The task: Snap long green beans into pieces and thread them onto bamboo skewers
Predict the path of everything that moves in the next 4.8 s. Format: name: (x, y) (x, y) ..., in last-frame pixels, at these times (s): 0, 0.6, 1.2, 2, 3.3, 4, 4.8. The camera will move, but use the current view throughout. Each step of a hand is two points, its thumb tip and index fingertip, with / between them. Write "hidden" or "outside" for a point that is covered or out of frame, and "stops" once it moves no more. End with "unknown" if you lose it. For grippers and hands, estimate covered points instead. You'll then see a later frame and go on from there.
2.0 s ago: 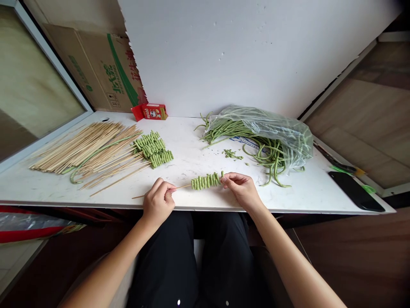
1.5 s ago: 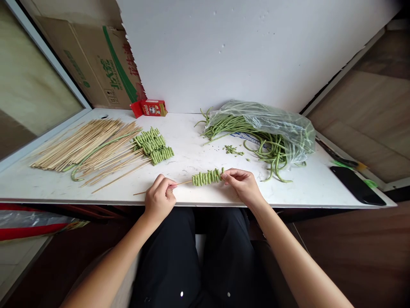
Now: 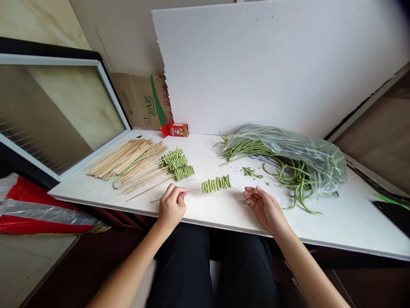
bamboo skewer threaded with bean pieces: (206, 187) (166, 158) (166, 157) (166, 157) (166, 157) (166, 157) hidden
left hand: (181, 192)/(186, 194) (147, 167)/(151, 167) (150, 165)/(151, 165) (164, 180)/(162, 180) (164, 180)/(165, 181) (166, 179)/(167, 180) (132, 165)/(131, 164)
right hand: (256, 186)/(247, 189) (251, 190)/(244, 193) (249, 190)/(242, 194) (247, 192)/(241, 196) (241, 195)/(236, 202) stops

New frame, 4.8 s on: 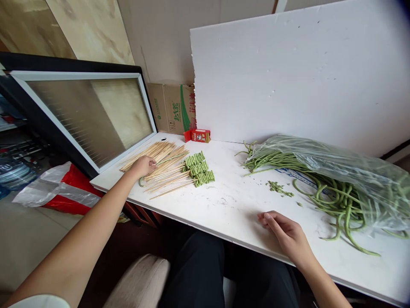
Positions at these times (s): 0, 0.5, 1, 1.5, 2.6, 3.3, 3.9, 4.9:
long green bean: (154, 163) (158, 156) (198, 132) (370, 233) (303, 234) (250, 216) (246, 207) (235, 204)
left hand: (157, 166)/(155, 165) (161, 158)/(159, 159) (193, 138)/(192, 137) (260, 207)/(268, 209) (285, 228)/(284, 218) (263, 225)/(263, 227) (262, 227)/(262, 234) (249, 222)/(258, 228)
right hand: (266, 216)/(260, 222) (265, 215)/(260, 222) (271, 216)/(261, 214) (360, 211)/(337, 212) (290, 219)/(287, 215) (267, 230)/(263, 228) (266, 233)/(261, 235) (264, 228)/(266, 232)

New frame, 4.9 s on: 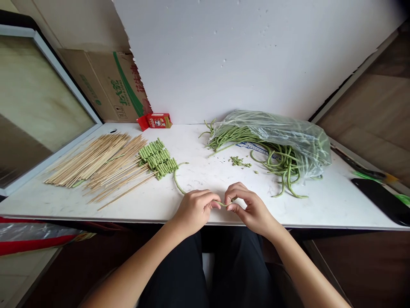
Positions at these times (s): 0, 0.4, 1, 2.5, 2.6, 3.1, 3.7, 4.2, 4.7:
left hand: (213, 201)/(221, 205) (219, 203)/(223, 204) (219, 209)/(223, 218) (225, 205)/(222, 211) (225, 205)/(221, 213) (225, 207)/(224, 207) (220, 209)/(219, 222) (220, 213)/(219, 224) (217, 204)/(229, 206)
right hand: (226, 204)/(227, 207) (227, 203)/(229, 206) (223, 211)/(226, 216) (228, 211)/(227, 200) (226, 209)/(226, 203) (227, 205)/(225, 204) (223, 212)/(225, 216) (231, 219)/(233, 221) (234, 188)/(232, 185)

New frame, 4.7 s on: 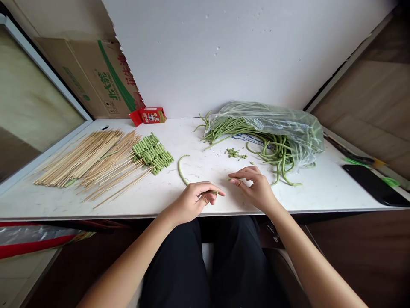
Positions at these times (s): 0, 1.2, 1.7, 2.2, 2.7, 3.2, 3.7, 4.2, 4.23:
long green bean: (188, 185) (188, 184) (188, 184) (185, 183) (184, 186) (175, 203) (172, 208) (177, 198) (177, 198)
left hand: (214, 195)/(226, 196) (220, 188)/(216, 181) (222, 192)/(218, 187) (217, 190)/(217, 186) (219, 192)/(218, 188) (218, 193)/(220, 191) (213, 193)/(218, 197) (211, 197)/(217, 208) (211, 197)/(217, 207)
right hand: (230, 180)/(229, 177) (218, 193)/(216, 189) (223, 187)/(221, 186) (224, 186)/(222, 181) (225, 187)/(221, 184) (223, 195)/(222, 190) (227, 193)/(218, 197) (221, 197)/(221, 205) (221, 198)/(222, 205)

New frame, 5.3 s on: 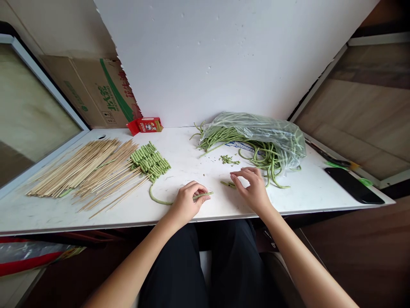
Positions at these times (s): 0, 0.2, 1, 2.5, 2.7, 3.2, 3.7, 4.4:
short green bean piece: (228, 184) (234, 175) stops
left hand: (208, 196)/(207, 193) (205, 194)/(207, 191) (210, 196)/(209, 192) (204, 195)/(204, 193) (205, 195)/(205, 193) (209, 197)/(210, 196) (206, 200)/(209, 207) (208, 194)/(208, 193)
right hand: (233, 176)/(230, 177) (232, 180)/(226, 172) (211, 193)/(213, 194) (205, 200)/(204, 190) (206, 197)/(205, 190) (210, 194)/(209, 195) (210, 199)/(209, 204) (212, 199)/(210, 192)

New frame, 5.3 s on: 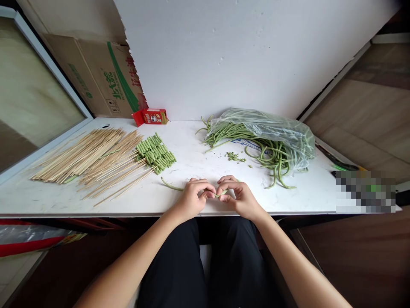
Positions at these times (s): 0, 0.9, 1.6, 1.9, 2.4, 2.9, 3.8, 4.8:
short green bean piece: (222, 196) (234, 181) stops
left hand: (212, 191)/(216, 196) (213, 185)/(215, 187) (212, 187)/(216, 186) (213, 186)/(212, 174) (219, 201)/(208, 165) (220, 197)/(212, 167) (219, 195)/(219, 183) (219, 197)/(219, 187)
right hand: (217, 196)/(217, 196) (237, 174)/(237, 172) (223, 200)/(224, 168) (222, 187)/(223, 167) (213, 197)/(207, 180) (220, 193)/(227, 167) (262, 167)/(238, 158) (236, 177)/(258, 157)

